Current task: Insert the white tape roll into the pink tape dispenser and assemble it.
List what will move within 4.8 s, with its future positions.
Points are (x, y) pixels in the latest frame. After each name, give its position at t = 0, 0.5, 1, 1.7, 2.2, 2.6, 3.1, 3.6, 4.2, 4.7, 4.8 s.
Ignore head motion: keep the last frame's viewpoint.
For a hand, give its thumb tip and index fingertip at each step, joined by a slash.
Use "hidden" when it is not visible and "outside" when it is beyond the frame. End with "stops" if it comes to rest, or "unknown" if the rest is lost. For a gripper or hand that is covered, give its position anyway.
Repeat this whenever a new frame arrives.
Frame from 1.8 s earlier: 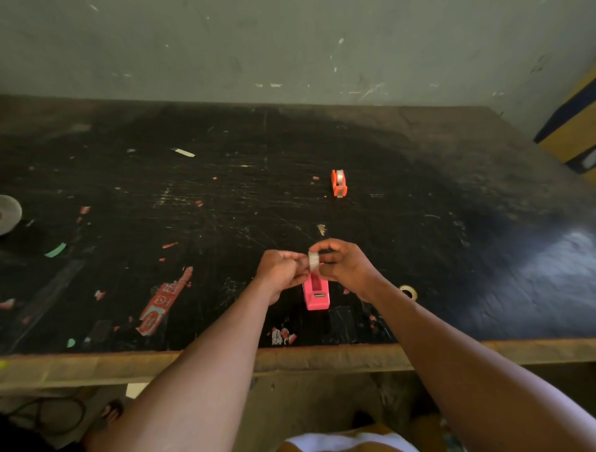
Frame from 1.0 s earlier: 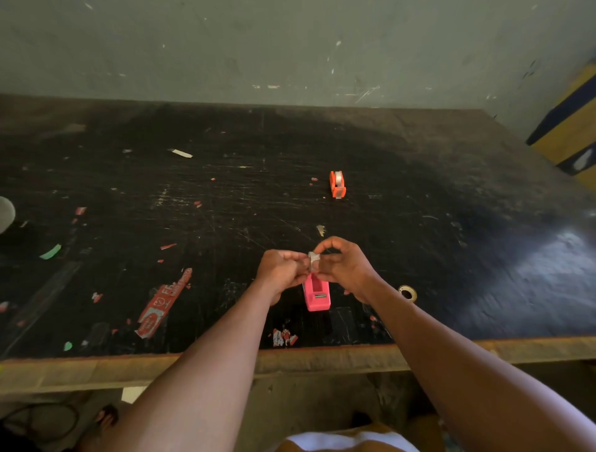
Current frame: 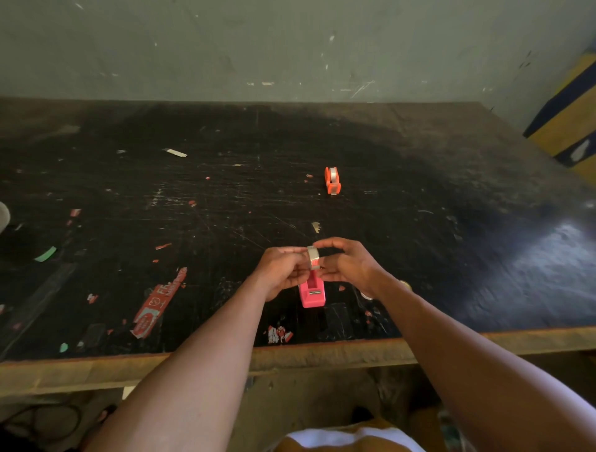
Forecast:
white tape roll: (313, 258) (313, 262) (310, 261) (306, 266) (309, 258) (313, 271) stops
left hand: (308, 260)/(312, 249) (308, 266)/(312, 259) (303, 266)/(306, 259) (301, 272)/(303, 264) (304, 266)/(305, 257) (310, 275)/(309, 268) (305, 271)/(301, 261) (307, 272)/(299, 257) (305, 271)/(300, 257) (305, 275)/(303, 269) (304, 272)/(303, 266)
right hand: (319, 263)/(314, 246) (317, 263)/(314, 249) (317, 265)/(311, 255) (314, 270)/(306, 259) (316, 263)/(311, 259) (320, 277)/(316, 274) (317, 276)/(314, 271) (315, 273)/(312, 271) (318, 272)/(317, 267) (312, 274)/(314, 265) (313, 272)/(315, 263)

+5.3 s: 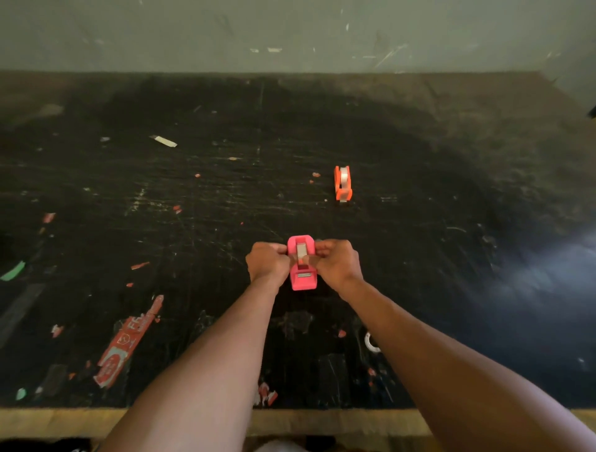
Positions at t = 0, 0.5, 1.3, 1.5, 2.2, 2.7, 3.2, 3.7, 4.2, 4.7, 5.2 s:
white tape roll: (302, 253) (307, 190) (307, 180) (306, 179) stops
pink tape dispenser: (303, 263) (308, 200) (307, 190) stops
left hand: (295, 257)/(289, 247) (303, 191)/(296, 186) (302, 179)/(298, 168) (302, 179)/(299, 168) (300, 178)/(298, 166) (299, 177)/(300, 167) (299, 179)/(298, 168) (300, 176)/(300, 169) (299, 174)/(299, 167) (299, 180)/(298, 170) (300, 181)/(297, 167)
right hand: (303, 258)/(307, 246) (310, 192)/(313, 184) (310, 178)/(305, 173) (311, 176)/(305, 168) (313, 173)/(310, 175) (306, 174)/(311, 175) (308, 176)/(311, 176) (309, 170)/(306, 167) (307, 170)/(305, 167) (312, 182)/(307, 180) (310, 189)/(304, 189)

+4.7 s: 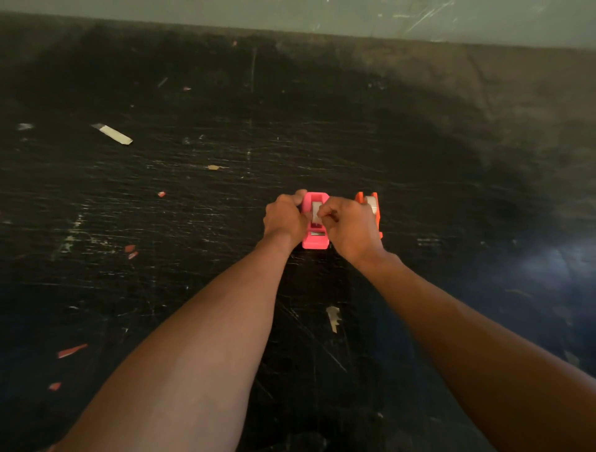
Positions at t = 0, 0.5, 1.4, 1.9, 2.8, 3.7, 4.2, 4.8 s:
right hand: (327, 220)/(319, 216) (323, 233)/(315, 231) (325, 256)/(314, 254) (319, 258)/(312, 254) (320, 233)/(316, 209) (326, 220)/(318, 202) (318, 219)/(312, 207) (324, 223)/(325, 231)

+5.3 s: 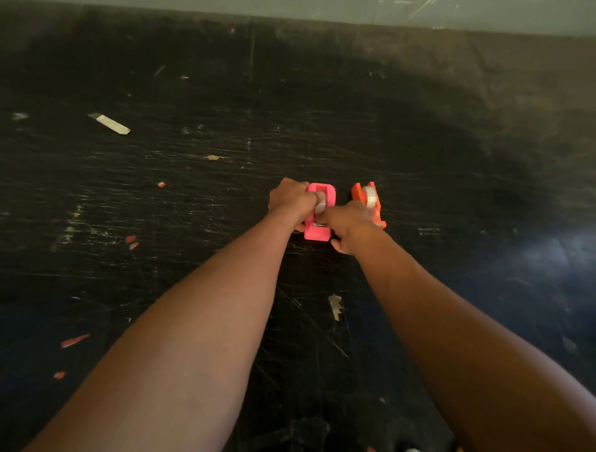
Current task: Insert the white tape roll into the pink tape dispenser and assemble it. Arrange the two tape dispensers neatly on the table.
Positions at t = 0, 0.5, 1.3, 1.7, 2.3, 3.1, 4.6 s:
pink tape dispenser: (319, 212) (320, 211) (319, 211) (319, 209) (316, 207) (317, 197) (317, 197)
white plastic ring: outside outside outside outside outside outside (235, 245)
yellowish tape roll: (462, 449) (462, 449) (462, 449) (462, 449) (462, 449) (462, 449) (286, 234)
left hand: (321, 196)/(316, 189) (316, 200)/(310, 186) (319, 214)/(308, 185) (318, 210)/(310, 187) (315, 208)/(310, 192) (348, 380)/(340, 348) (229, 262)/(226, 236)
right hand: (313, 204)/(326, 214) (313, 229)/(316, 228) (314, 230)/(322, 238) (325, 231)/(324, 224) (324, 232)/(323, 225) (408, 379)/(408, 358) (283, 246)/(285, 229)

